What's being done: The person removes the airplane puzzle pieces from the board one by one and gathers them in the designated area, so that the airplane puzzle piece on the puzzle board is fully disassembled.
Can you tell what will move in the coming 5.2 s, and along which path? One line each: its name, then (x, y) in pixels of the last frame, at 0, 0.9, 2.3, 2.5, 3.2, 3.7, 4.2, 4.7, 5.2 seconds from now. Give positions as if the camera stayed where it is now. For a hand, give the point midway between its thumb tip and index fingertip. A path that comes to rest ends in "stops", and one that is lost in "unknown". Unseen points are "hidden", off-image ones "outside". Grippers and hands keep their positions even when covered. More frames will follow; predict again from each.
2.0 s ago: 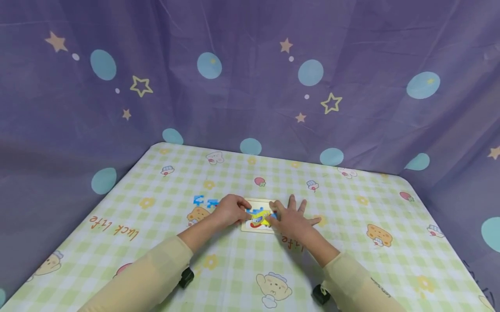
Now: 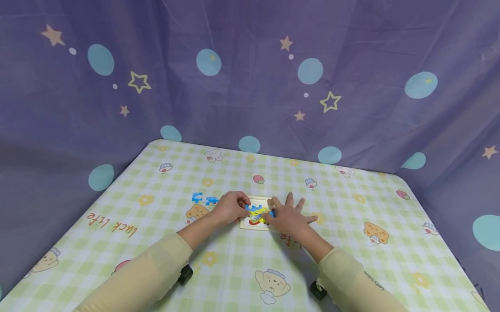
blue and yellow puzzle piece: (250, 210) (252, 210) (244, 208) (237, 207) (214, 205) (203, 208) (194, 209) stops
left hand: (245, 210) (244, 208) (235, 205) (229, 205) (204, 204) (193, 205) (186, 205) (187, 207) (188, 201)

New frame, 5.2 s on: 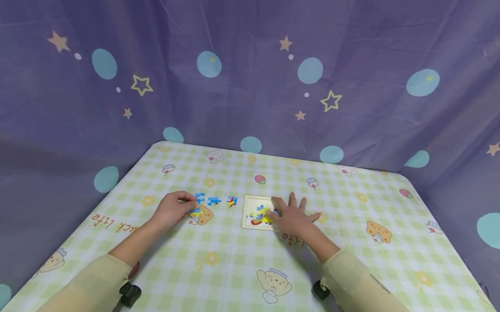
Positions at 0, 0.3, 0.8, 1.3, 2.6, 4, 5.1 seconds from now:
left hand: (191, 202) (197, 201) (221, 201) (235, 201) (256, 211) (256, 208) (253, 206)

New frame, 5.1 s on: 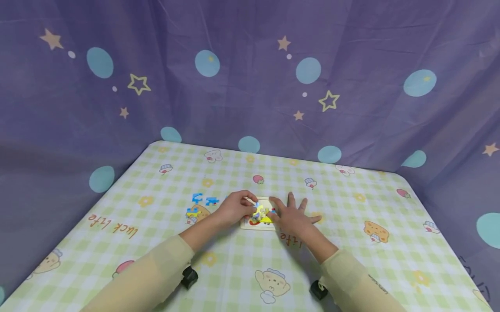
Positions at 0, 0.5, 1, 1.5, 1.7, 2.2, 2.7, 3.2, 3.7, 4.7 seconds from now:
mostly yellow puzzle piece with blue top: (259, 211) (245, 211) (232, 212) (220, 212) (216, 212) (210, 213) stops
left hand: (251, 206) (239, 207) (225, 208) (214, 208) (210, 208) (205, 208) (204, 207) (207, 204) (217, 203) (247, 204)

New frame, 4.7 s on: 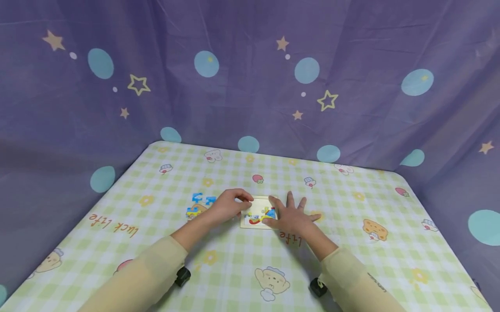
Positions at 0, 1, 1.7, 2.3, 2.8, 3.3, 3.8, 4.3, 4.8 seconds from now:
blue puzzle piece with yellow and red marks: (270, 213) (270, 213) (271, 213) (270, 212) (269, 210) (269, 209) (261, 208) (248, 207) (236, 207)
left hand: (247, 203) (262, 209) (261, 212) (262, 209) (260, 207) (259, 204) (252, 205) (239, 204) (227, 204)

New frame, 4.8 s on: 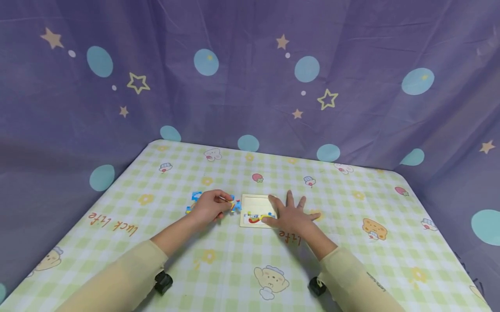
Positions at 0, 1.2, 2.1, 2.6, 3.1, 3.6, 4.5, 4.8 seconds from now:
blue puzzle piece with yellow and red marks: (236, 206) (227, 213) hidden hidden hidden hidden hidden hidden
left hand: (227, 203) (220, 209) (233, 208) (244, 208) (245, 216) stops

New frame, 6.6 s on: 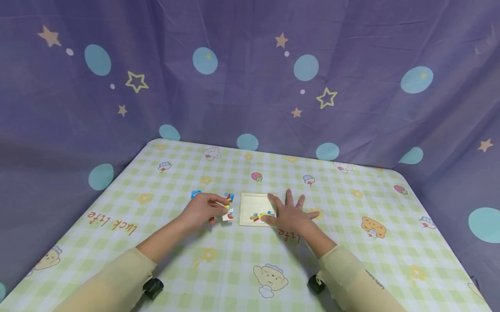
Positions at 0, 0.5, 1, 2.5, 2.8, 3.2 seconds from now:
white puzzle piece with red and yellow marks: (228, 214) (215, 217) (204, 220) (186, 226) stops
left hand: (222, 208) (210, 210) (200, 212) (182, 218) stops

